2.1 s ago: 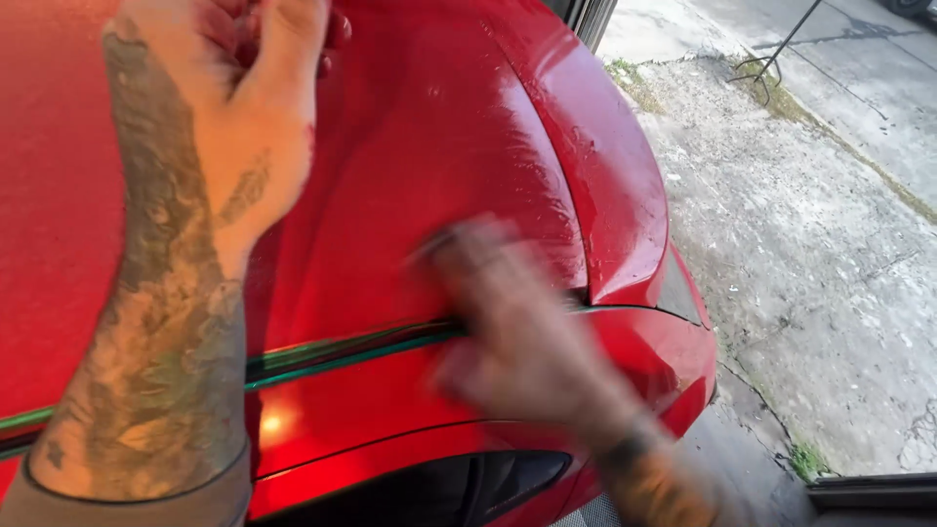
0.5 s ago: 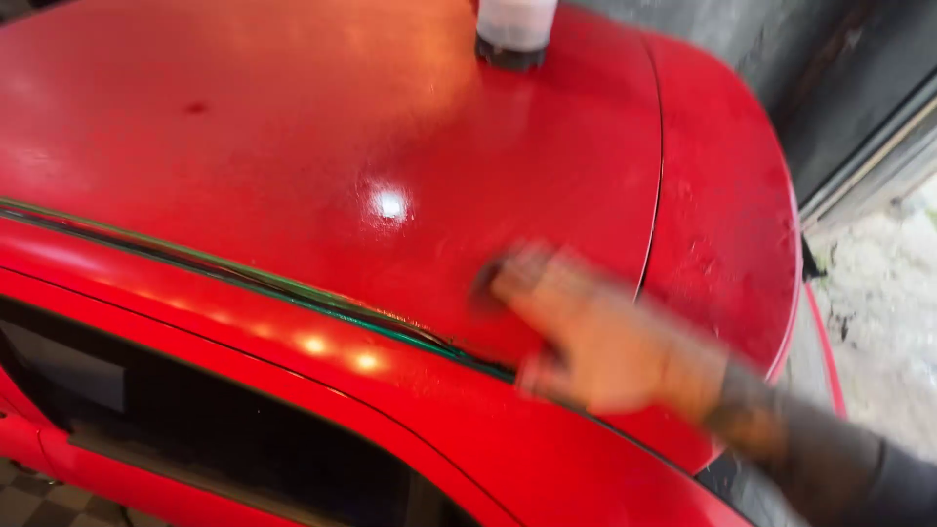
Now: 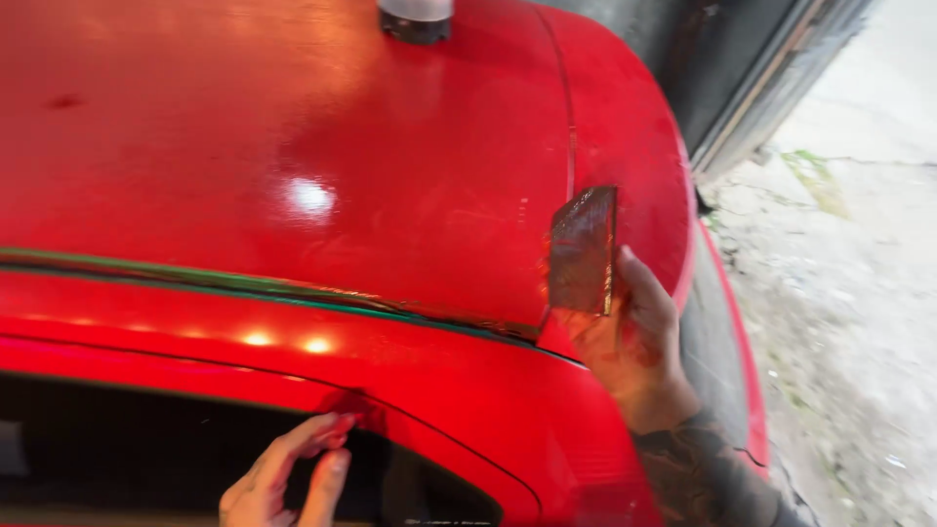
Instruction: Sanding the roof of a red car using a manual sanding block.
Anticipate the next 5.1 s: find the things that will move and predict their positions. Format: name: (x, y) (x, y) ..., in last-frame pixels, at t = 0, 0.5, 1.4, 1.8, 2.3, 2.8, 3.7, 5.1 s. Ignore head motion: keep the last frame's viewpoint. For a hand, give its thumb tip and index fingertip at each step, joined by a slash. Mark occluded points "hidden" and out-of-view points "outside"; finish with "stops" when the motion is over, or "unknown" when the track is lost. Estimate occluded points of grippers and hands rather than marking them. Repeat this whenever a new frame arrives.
dark brown sanding block: (583, 252) (640, 256) (646, 219) (626, 237) (636, 219) (639, 202) (559, 199) (490, 256)
left hand: (339, 453)/(326, 419) (470, 425)/(462, 382) (505, 218)/(437, 167) (616, 336)/(555, 245) (609, 338)/(522, 242) (590, 324)/(495, 237) (450, 268)/(410, 211) (439, 268)/(413, 211)
right hand: (621, 256)/(578, 233) (652, 274)/(656, 247) (666, 235)/(655, 220) (633, 253)/(620, 243) (649, 239)/(635, 223) (653, 215)/(637, 195) (585, 219)/(570, 203) (521, 239)/(508, 236)

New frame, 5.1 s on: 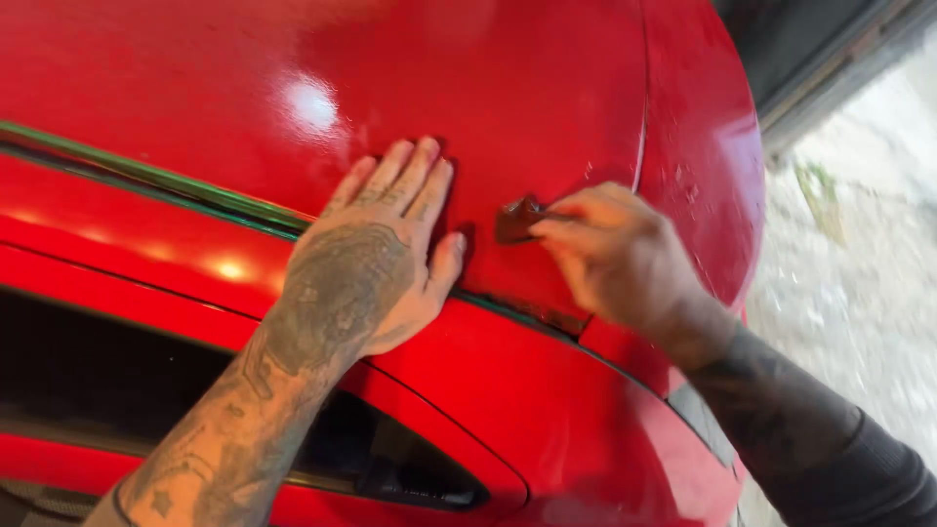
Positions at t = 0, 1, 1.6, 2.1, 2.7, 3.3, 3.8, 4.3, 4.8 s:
dark brown sanding block: (520, 221) (553, 170) (570, 191) (565, 215) (573, 231) (565, 234) (553, 238) stops
left hand: (454, 220)/(438, 135) (460, 205)/(442, 128) (456, 204)/(440, 135) (452, 198)/(440, 135) (463, 194)/(451, 141) (471, 202)/(458, 143) stops
right hand: (565, 211)/(552, 202) (566, 205)/(543, 185) (565, 205)/(556, 187) (564, 240)/(546, 228) (557, 244)/(546, 238) (561, 248)/(559, 243) (566, 240)/(557, 241) (565, 238)/(556, 240) (560, 243)/(554, 248)

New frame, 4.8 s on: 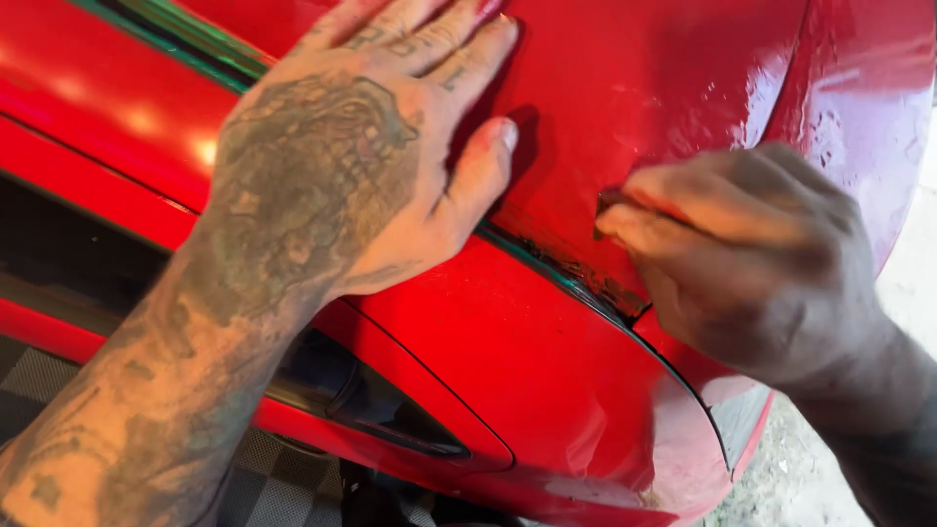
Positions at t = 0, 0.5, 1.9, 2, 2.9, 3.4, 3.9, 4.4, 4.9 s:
dark brown sanding block: (611, 205) (609, 213) (575, 171) (608, 214) (544, 174) (555, 171) (571, 208) (867, 245) (787, 221)
left hand: (501, 126)/(497, 18) (499, 125)/(492, 8) (487, 126)/outside (479, 124)/outside (478, 114)/outside (498, 103)/outside (498, 113)/outside (604, 282)/(541, 103) (651, 385)/(601, 187)
right hand: (624, 209)/(613, 216) (629, 215)/(612, 216) (590, 210)/(586, 202) (608, 224)/(599, 219) (577, 227)/(559, 212) (592, 234)/(573, 220) (589, 249)/(581, 243) (824, 228)/(837, 219) (758, 235)/(767, 210)

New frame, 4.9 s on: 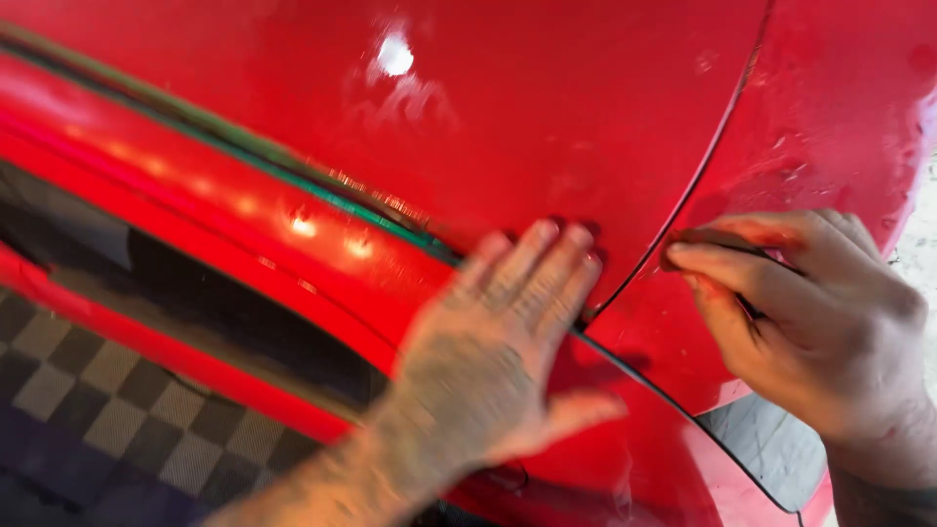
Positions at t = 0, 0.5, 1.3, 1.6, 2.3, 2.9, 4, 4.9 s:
dark brown sanding block: (714, 252) (616, 255) (537, 225) (522, 212) (550, 262) (561, 244) (568, 217) (524, 198)
left hand: (610, 392)/(560, 232) (481, 186)/(462, 100) (475, 189)/(451, 114) (468, 187)/(448, 107) (455, 178)/(433, 100) (462, 178)/(440, 95) (456, 171)/(438, 88) (448, 162)/(434, 86)
right hand: (699, 265)/(691, 243) (614, 283)/(587, 266) (558, 247)/(542, 244) (547, 236)/(528, 236) (570, 262)/(539, 259) (587, 249)/(553, 243) (580, 231)/(562, 222) (571, 229)/(537, 220)

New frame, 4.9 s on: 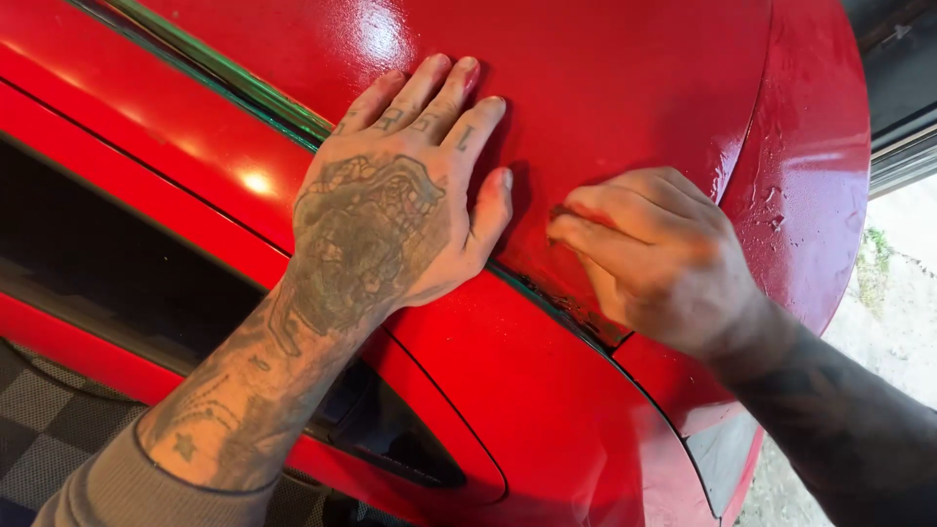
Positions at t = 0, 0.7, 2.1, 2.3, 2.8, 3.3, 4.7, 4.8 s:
dark brown sanding block: (561, 217) (570, 258) (837, 443) (842, 452) (727, 281) (596, 230) (575, 223) (592, 251)
left hand: (501, 172)/(491, 89) (488, 172)/(482, 94) (670, 393)/(607, 239) (654, 366)/(648, 276) (510, 161)/(496, 93) (484, 146)/(461, 89) (472, 150)/(461, 109) (474, 140)/(460, 108)
right hand: (603, 252)/(576, 240) (580, 259)/(559, 252) (870, 429)/(868, 411) (917, 462)/(872, 424) (670, 295)/(705, 268) (557, 228)/(589, 236) (543, 213)/(580, 218) (566, 246)/(606, 255)

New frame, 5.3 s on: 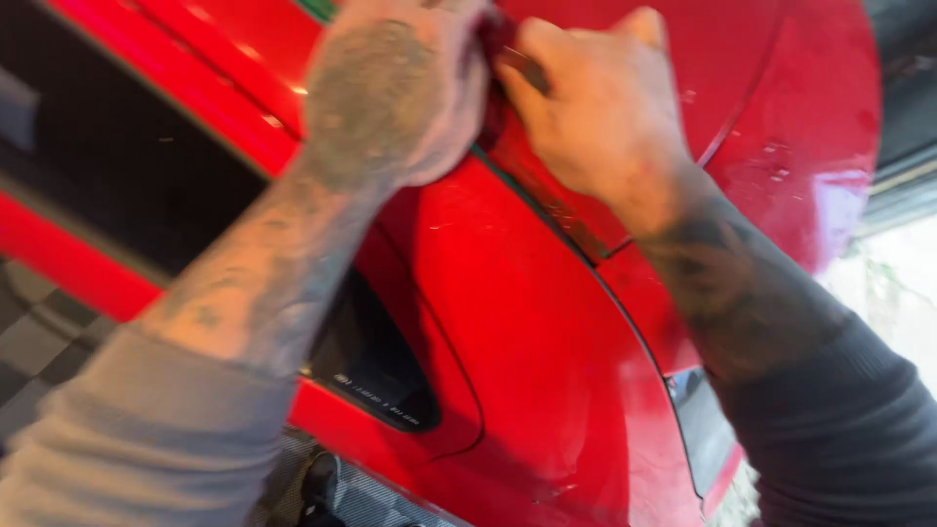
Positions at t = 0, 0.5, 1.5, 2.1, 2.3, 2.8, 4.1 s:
dark brown sanding block: (524, 70) (640, 108) (518, 115) (538, 149) (573, 174) (578, 149) (722, 113)
left hand: (469, 66)/(469, 33) (393, 95)/(399, 75) (436, 74)/(475, 30) (448, 92)/(466, 51) (449, 99)/(468, 51) (443, 76)/(475, 32) (481, 90)/(503, 26)
right hand: (513, 71)/(544, 83) (599, 93)/(630, 100) (500, 113)/(544, 117) (515, 140)/(555, 150) (548, 162)/(588, 170) (554, 142)/(594, 154) (704, 73)/(743, 111)

